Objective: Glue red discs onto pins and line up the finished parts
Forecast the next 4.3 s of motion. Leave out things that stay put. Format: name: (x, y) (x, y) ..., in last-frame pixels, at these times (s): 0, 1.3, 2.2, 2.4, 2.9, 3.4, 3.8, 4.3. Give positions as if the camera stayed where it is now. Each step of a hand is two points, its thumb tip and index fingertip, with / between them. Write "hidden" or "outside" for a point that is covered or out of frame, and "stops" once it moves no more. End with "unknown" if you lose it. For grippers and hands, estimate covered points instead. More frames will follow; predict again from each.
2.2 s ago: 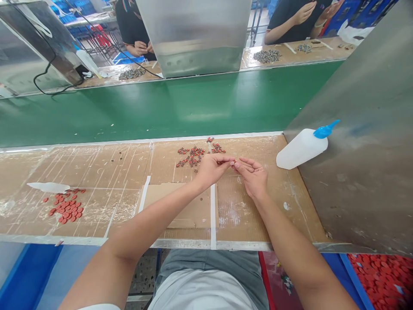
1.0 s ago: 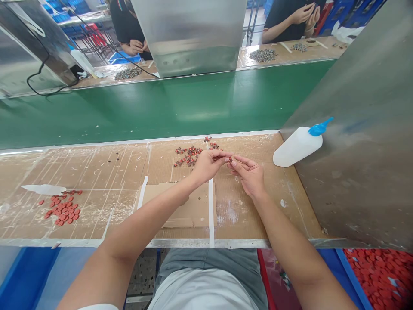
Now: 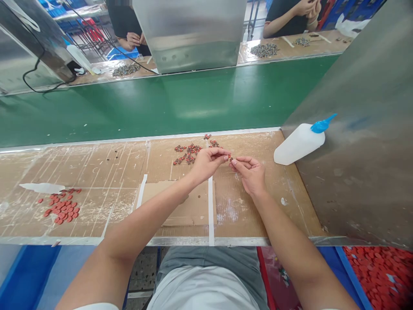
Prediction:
left hand: (230, 158)/(231, 154) (231, 157)/(228, 154) (231, 160)/(229, 157) (231, 161)/(231, 158) (229, 159)/(227, 156) (230, 161)/(230, 159) (213, 136)/(216, 134) (221, 149)/(224, 141)

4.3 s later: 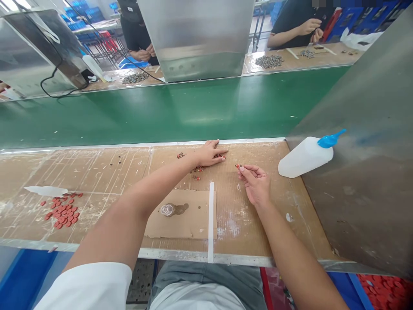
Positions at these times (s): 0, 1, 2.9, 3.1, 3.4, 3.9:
small red and black pin: (238, 166) (235, 167) (260, 209) (292, 277) outside outside
pile of red and black pins: (200, 162) (191, 168) (203, 170) stops
left hand: (223, 158)/(226, 150) (205, 169)/(213, 160) (202, 172)/(212, 165) unknown
right hand: (241, 168)/(245, 167) (237, 169)/(242, 168) (270, 221)/(264, 210) (306, 300)/(294, 275) outside outside

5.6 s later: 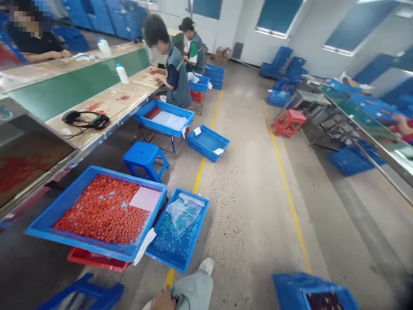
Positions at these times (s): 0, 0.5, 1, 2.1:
small red and black pin: hidden hidden (206, 114) (135, 84)

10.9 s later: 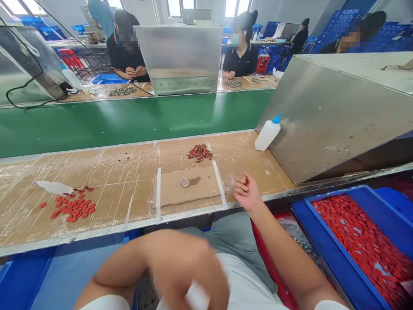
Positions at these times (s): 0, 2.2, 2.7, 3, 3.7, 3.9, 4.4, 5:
handful of red discs: hidden (233, 179) (220, 182) (207, 186) (173, 186) (173, 188) (169, 181) (165, 157)
left hand: outside/(222, 288) (230, 166)/(241, 163) (214, 172)/(226, 163) (201, 175)/(212, 165) (170, 175)/(175, 165) (169, 174)/(175, 169) (167, 175)/(169, 172) (164, 157)/(163, 152)

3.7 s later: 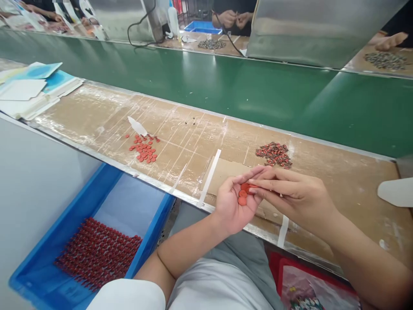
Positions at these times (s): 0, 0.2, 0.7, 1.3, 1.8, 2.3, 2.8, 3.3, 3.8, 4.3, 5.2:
handful of red discs: (244, 193) (242, 195) (242, 184) (235, 142) (229, 149) (232, 146) (230, 145) (197, 139) (135, 151) (133, 146) (228, 136)
left hand: (245, 176)/(261, 168) (243, 174)/(257, 173) (244, 176)/(246, 172) (234, 142)/(235, 135) (230, 147)/(229, 143) (232, 147)/(230, 142) (231, 148)/(230, 141) (198, 134)/(197, 132) (145, 143)/(140, 143) (142, 138)/(139, 137) (228, 134)/(238, 120)
right hand: (259, 190)/(251, 190) (265, 182)/(255, 183) (272, 179)/(267, 175) (270, 164)/(274, 166) (276, 165)/(276, 165) (274, 168)/(271, 163) (272, 168)/(271, 165) stops

